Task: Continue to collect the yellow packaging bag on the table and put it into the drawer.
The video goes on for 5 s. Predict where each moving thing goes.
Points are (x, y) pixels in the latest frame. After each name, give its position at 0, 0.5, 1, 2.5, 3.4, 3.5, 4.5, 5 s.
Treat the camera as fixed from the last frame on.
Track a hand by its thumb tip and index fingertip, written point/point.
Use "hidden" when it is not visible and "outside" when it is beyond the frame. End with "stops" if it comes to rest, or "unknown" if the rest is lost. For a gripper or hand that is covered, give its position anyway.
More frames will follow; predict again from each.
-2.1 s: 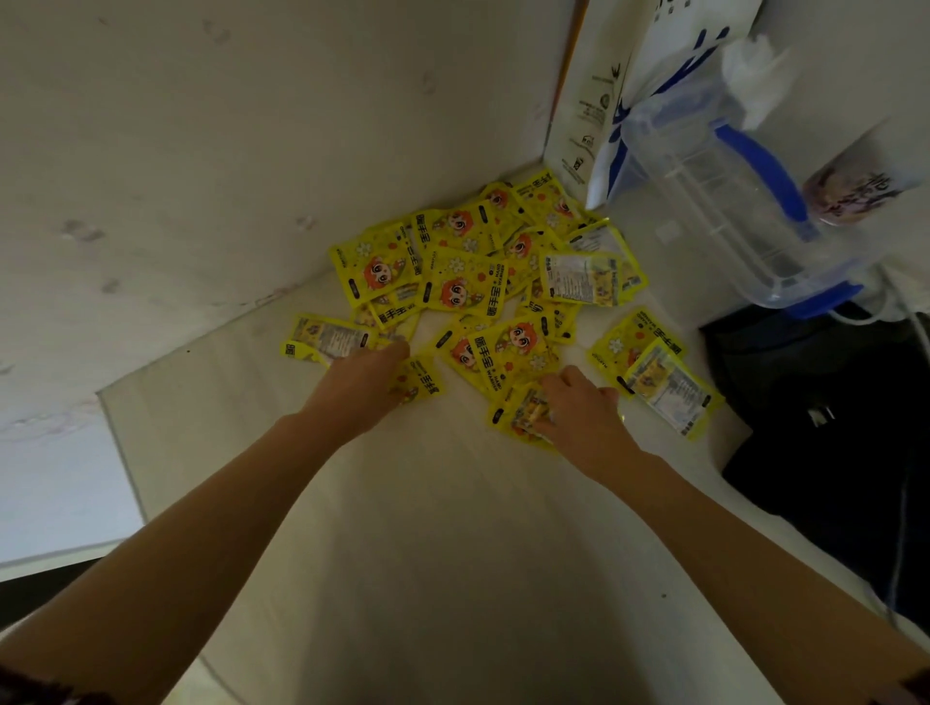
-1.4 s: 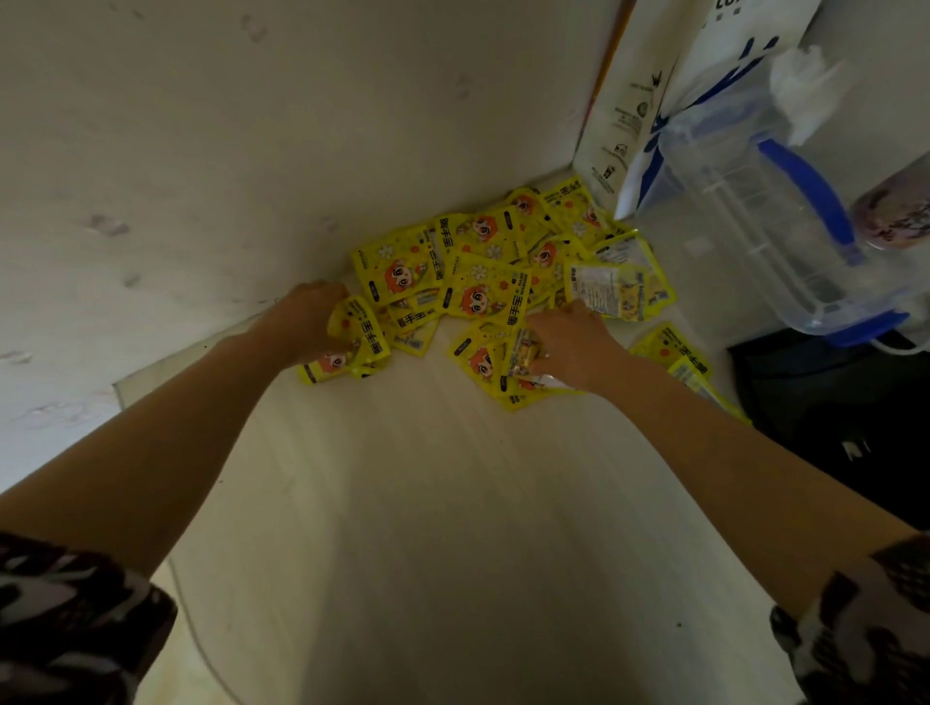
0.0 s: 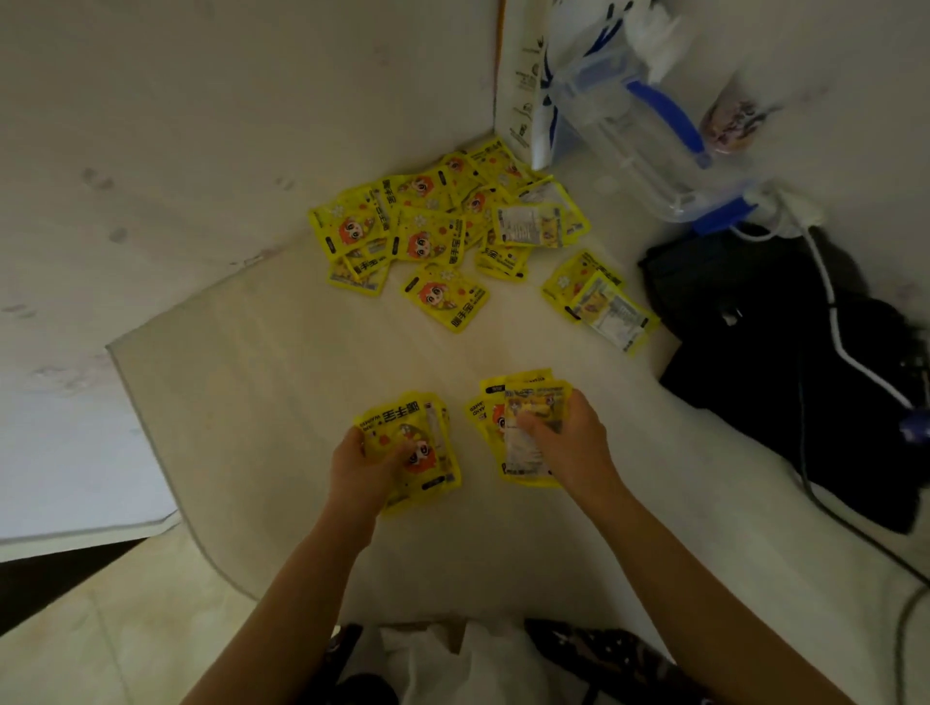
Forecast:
bunch of yellow snack packets: (411, 449) (401, 548) outside outside outside outside outside outside
bunch of yellow snack packets: (523, 426) (516, 584) outside outside outside outside outside outside
left hand: (414, 445)/(399, 431) (402, 544)/(397, 520) outside outside outside outside outside outside
right hand: (518, 410)/(540, 405) (520, 567)/(545, 580) outside outside outside outside outside outside

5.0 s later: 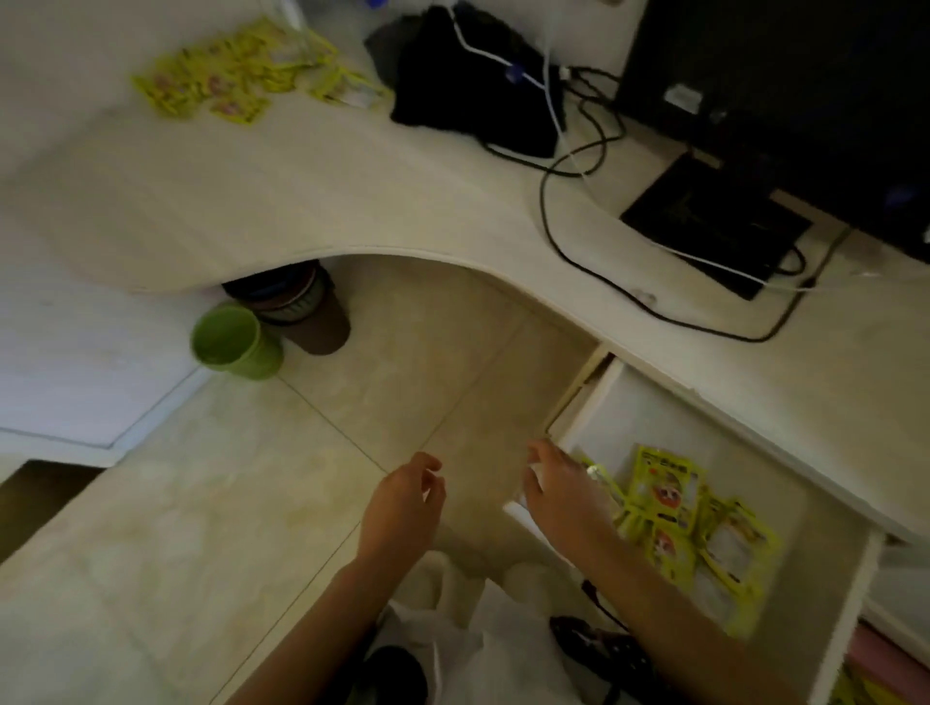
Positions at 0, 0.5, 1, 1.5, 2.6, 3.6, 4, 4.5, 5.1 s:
bunch of yellow snack packets: (240, 108) (240, 108) (240, 108) (240, 108) (243, 107) (219, 72) (227, 86) (215, 92) (197, 53)
bunch of yellow snack packets: (347, 89) (347, 89) (347, 89) (347, 89) (341, 83) (333, 81) (335, 87) (337, 107) (294, 57)
left hand: (437, 470)/(440, 457) (242, 380)/(251, 371) (208, 241)/(214, 241) (215, 154)/(222, 156) (235, 101)/(248, 86) (219, 73)/(214, 66) (224, 87)/(218, 71) (213, 90)/(205, 81) (199, 41)/(188, 38)
right hand: (529, 464)/(526, 445) (335, 354)/(342, 333) (267, 212)/(272, 204) (272, 118)/(277, 116) (347, 90)/(352, 66) (322, 77)/(328, 66) (325, 87)/(334, 67) (318, 98)/(334, 88) (276, 41)/(288, 39)

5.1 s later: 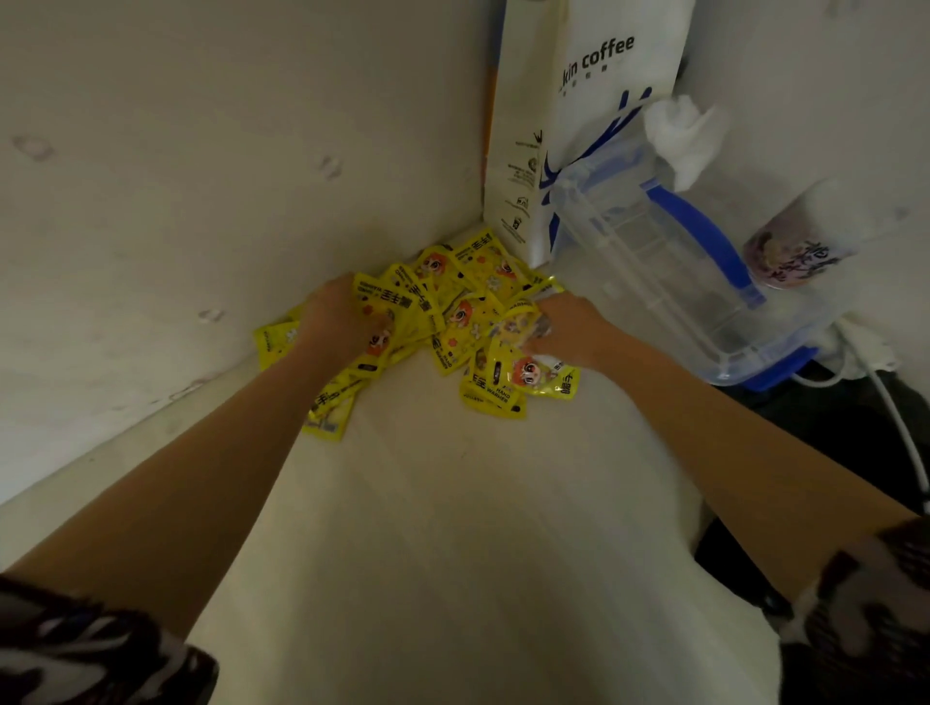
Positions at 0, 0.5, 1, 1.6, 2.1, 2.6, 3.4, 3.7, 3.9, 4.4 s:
bunch of yellow snack packets: (378, 327) (376, 356) (414, 508) outside outside outside outside outside outside outside
bunch of yellow snack packets: (535, 356) (542, 365) (559, 477) outside outside outside hidden hidden outside outside
left hand: (388, 318)/(370, 301) (392, 339)/(372, 335) (415, 476)/(398, 463) (467, 683)/(461, 662) outside outside outside outside outside outside
right hand: (519, 344)/(531, 321) (535, 347)/(544, 332) (562, 457)/(564, 439) (577, 699)/(575, 670) outside outside unknown

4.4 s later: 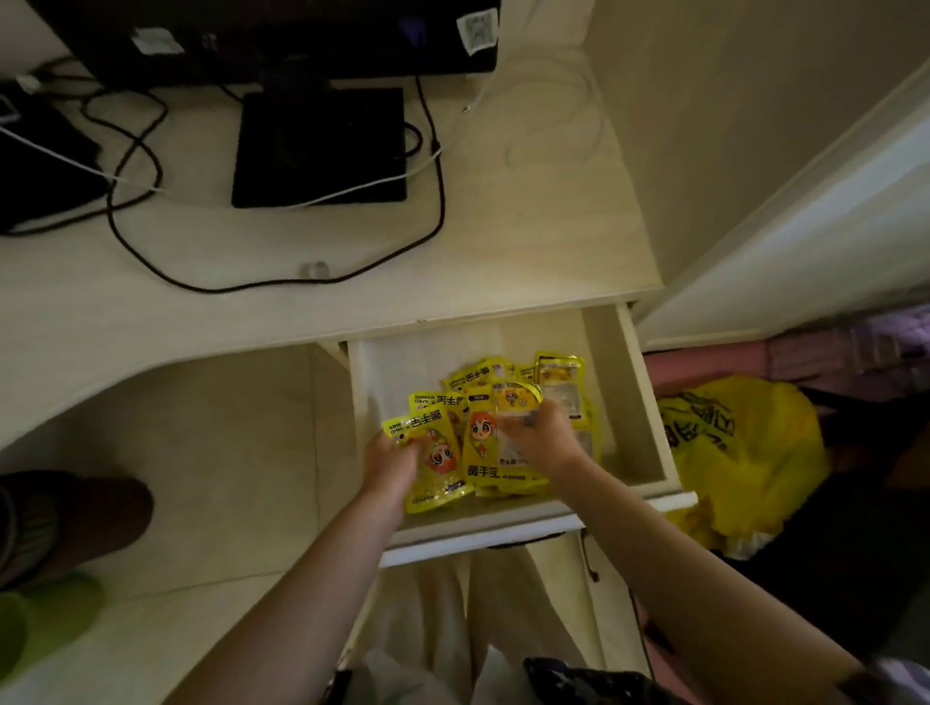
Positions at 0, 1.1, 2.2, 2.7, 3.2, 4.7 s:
bunch of yellow snack packets: (432, 452) (426, 402) (413, 415) (413, 415) hidden hidden
bunch of yellow snack packets: (501, 432) (477, 362) (475, 356) (475, 356) hidden hidden
left hand: (436, 435)/(418, 432) (413, 419)/(405, 403) (225, 631)/(225, 606) outside outside outside
right hand: (496, 419)/(499, 427) (512, 357)/(512, 354) (294, 552)/(290, 532) (44, 642)/(55, 613) outside outside

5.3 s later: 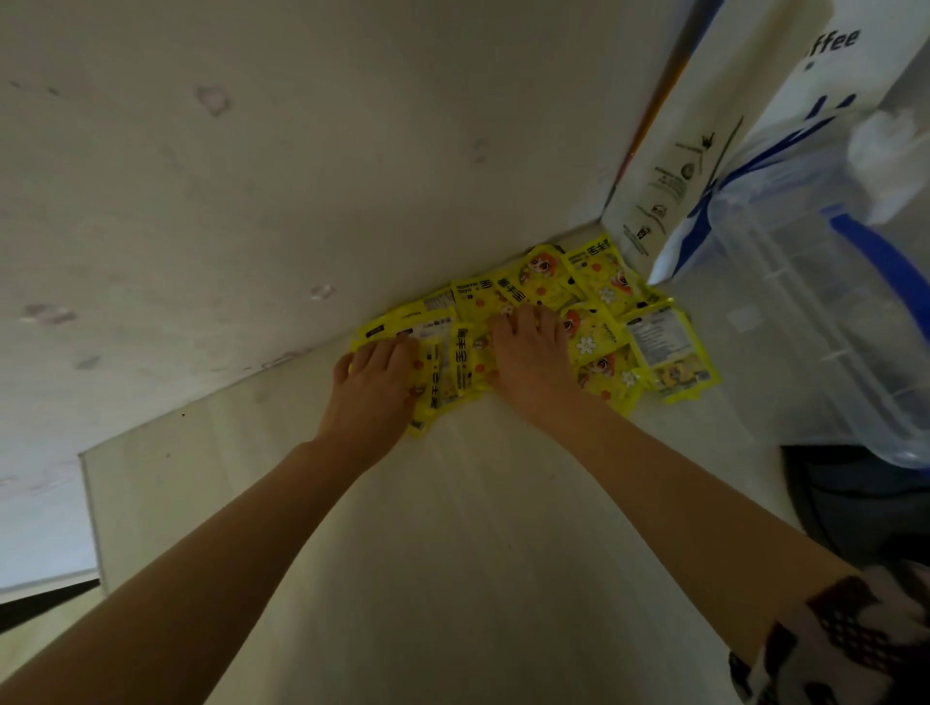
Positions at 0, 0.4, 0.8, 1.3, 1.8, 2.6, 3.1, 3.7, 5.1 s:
bunch of yellow snack packets: (417, 371) (411, 409) (417, 408) (446, 403) (435, 422) (403, 384) (403, 376) (403, 455) outside
bunch of yellow snack packets: (487, 353) (496, 422) (560, 412) (555, 349) (563, 353) (653, 365) (647, 350) (663, 418) outside
left hand: (417, 388)/(415, 345) (400, 441)/(395, 403) (408, 455)/(395, 395) (457, 398)/(463, 354) (431, 414)/(418, 375) (406, 376)/(390, 363) (406, 364)/(392, 352) (393, 445)/(380, 427) outside
right hand: (495, 364)/(502, 319) (499, 427)/(513, 399) (563, 418)/(574, 399) (579, 345)/(572, 311) (575, 360)/(583, 326) (655, 366)/(669, 371) (650, 355)/(666, 361) (669, 411)/(680, 414) outside

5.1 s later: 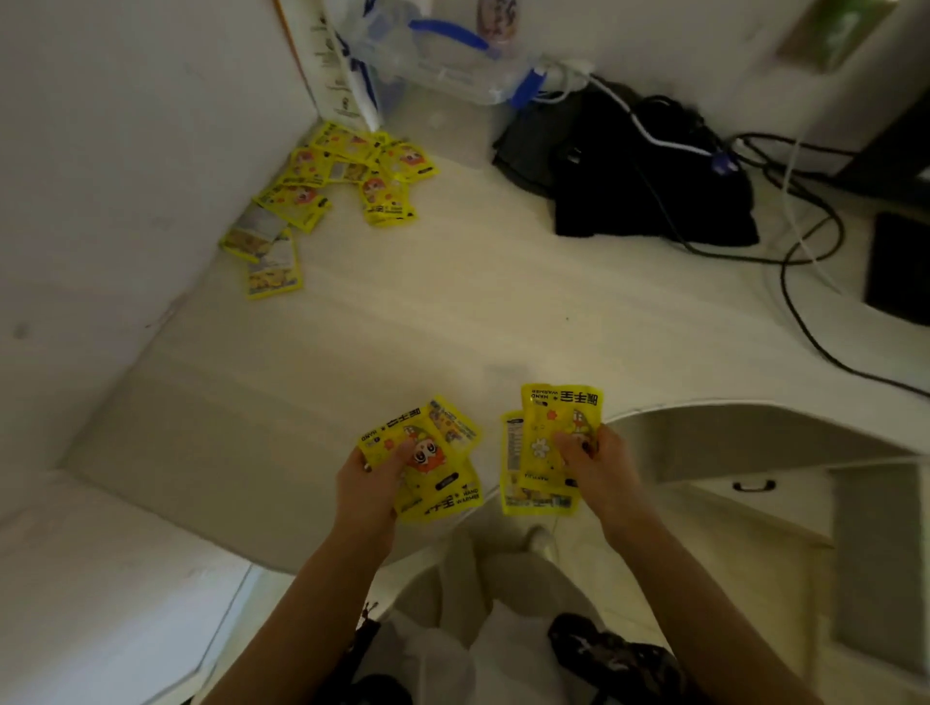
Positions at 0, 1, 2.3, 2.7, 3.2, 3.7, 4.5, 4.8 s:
bunch of yellow snack packets: (426, 458) outside outside outside outside outside stops
bunch of yellow snack packets: (554, 446) outside outside outside outside outside stops
left hand: (414, 443)/(408, 433) outside outside outside outside outside outside outside
right hand: (555, 433)/(553, 437) outside outside outside outside outside outside outside

